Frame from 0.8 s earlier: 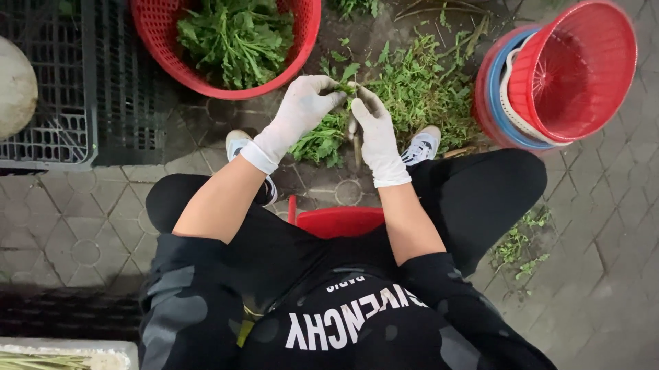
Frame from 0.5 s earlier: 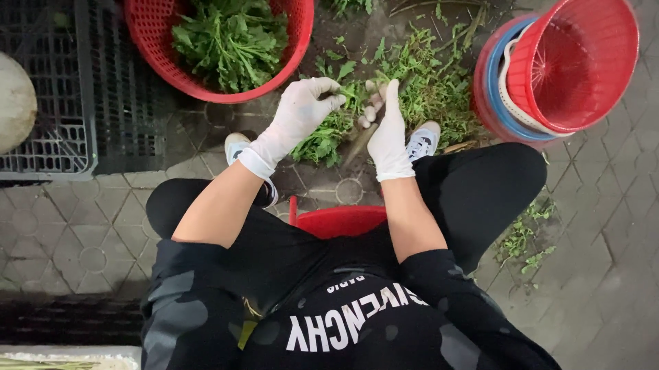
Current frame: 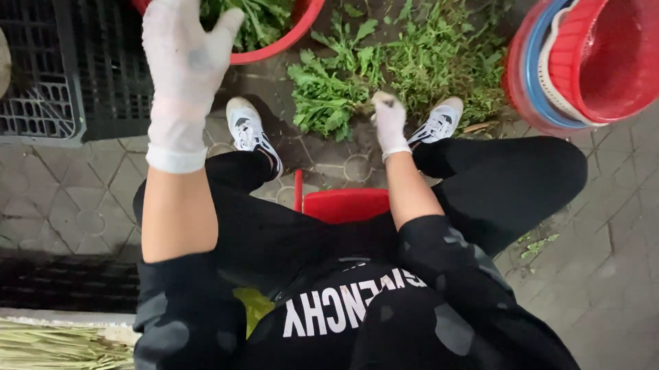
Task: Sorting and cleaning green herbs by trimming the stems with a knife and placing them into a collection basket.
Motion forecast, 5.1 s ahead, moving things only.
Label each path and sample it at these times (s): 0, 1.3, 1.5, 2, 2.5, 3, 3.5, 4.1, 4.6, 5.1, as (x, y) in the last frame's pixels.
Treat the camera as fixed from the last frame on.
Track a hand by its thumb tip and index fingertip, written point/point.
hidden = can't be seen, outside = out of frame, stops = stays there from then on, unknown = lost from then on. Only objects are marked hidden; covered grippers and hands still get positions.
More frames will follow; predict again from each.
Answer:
small knife: (377, 107) (394, 112) (372, 102) (377, 105) (355, 107) (365, 85) (388, 101) (390, 102) (410, 80) (404, 83)
small green herb sprig: (360, 102) (357, 62) (344, 49) (349, 96) hidden hidden hidden hidden hidden hidden
large leafy herb plant: hidden hidden hidden hidden (327, 107) (327, 97) (338, 81) (347, 86) (350, 82) (351, 73)
left hand: (241, 13)/outside (335, 61)/(322, 76) (337, 56)/(318, 72) (349, 93)/(332, 111) (224, 6)/outside (304, 44)/(288, 46) (331, 77)/(326, 73) (345, 92)/(336, 89) (354, 81)/(349, 78) (363, 88)/(355, 65)
right hand: (378, 97)/(378, 97) (417, 57)/(394, 51) (372, 68)/(352, 65) (401, 43)/(379, 49) (352, 117)/(355, 106) (355, 92)/(360, 92) (407, 63)/(376, 53) (434, 47)/(412, 57) (394, 51)/(400, 49) (382, 67)/(391, 57)

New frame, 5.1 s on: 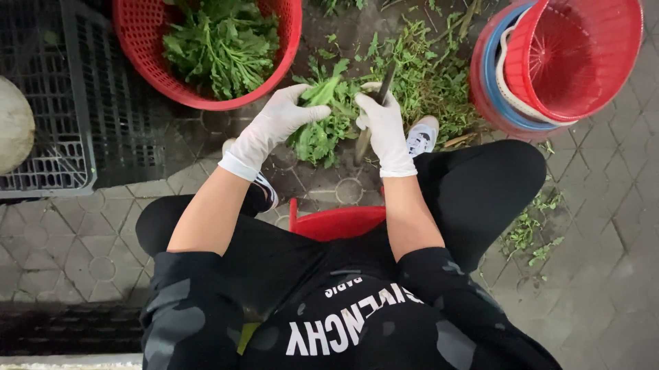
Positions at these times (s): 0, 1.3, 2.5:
small knife: (377, 108) (386, 97) (363, 130)
large leafy herb plant: (325, 105) (318, 127) hidden
left hand: (336, 115)/(328, 97) (329, 92)/(326, 125) (235, 79)/(212, 54)
right hand: (354, 97)/(361, 88) (373, 82)/(380, 91) (357, 133)/(358, 134)

